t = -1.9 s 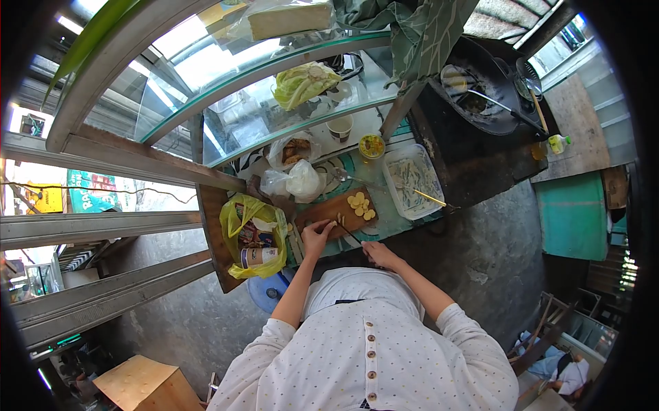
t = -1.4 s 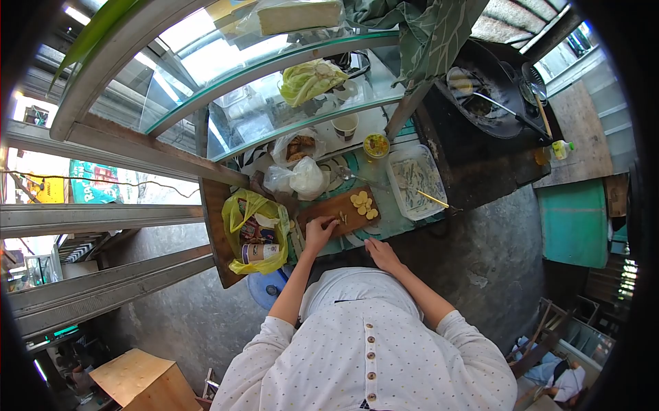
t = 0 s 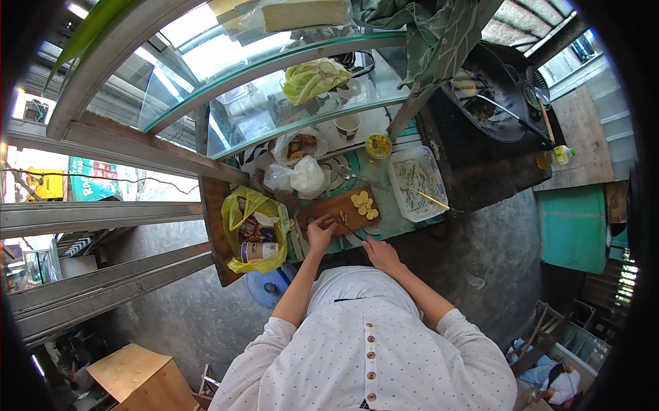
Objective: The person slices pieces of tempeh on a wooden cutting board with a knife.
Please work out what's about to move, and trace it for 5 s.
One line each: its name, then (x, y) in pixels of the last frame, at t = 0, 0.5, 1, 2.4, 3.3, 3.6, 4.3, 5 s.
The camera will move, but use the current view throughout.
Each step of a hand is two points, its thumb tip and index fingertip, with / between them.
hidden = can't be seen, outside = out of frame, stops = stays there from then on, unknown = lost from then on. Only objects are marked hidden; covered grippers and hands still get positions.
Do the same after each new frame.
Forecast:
right hand: (365, 243)/(369, 244) (358, 238)/(362, 240) (358, 238)/(362, 241) (363, 238)/(365, 250) (357, 244)/(361, 247) (358, 244)/(363, 246) (352, 240)/(358, 243) (352, 236)/(357, 238)

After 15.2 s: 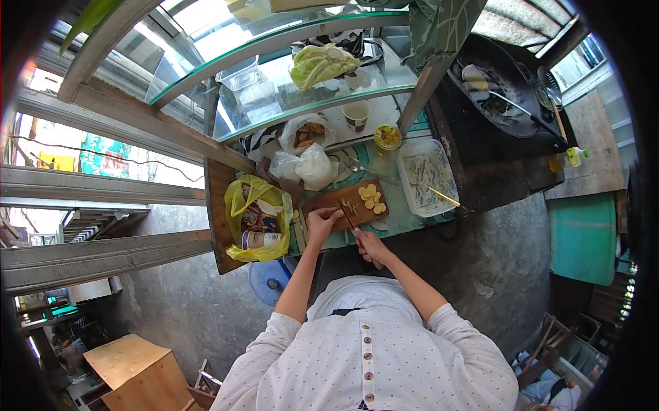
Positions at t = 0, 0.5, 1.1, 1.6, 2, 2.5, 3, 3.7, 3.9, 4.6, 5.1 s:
right hand: (356, 228)/(360, 244) (359, 234)/(361, 249) (360, 236)/(364, 242) (364, 239)/(368, 243) (361, 237)/(367, 243) (356, 230)/(362, 237) (356, 231)/(362, 243) (357, 233)/(359, 248) (355, 236)/(357, 252) (364, 239)/(369, 243) (360, 239)/(365, 242)

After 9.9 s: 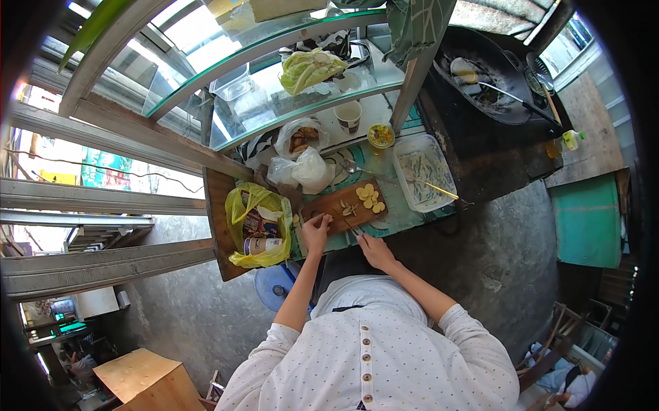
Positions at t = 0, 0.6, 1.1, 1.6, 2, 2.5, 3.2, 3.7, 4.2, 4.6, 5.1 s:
right hand: (359, 237)/(365, 241) (354, 244)/(360, 246) (354, 241)/(361, 245) (350, 237)/(356, 241) (349, 237)/(355, 241) (356, 235)/(358, 240) (347, 234)/(351, 239) (353, 232)/(357, 238) (355, 235)/(359, 242) stops

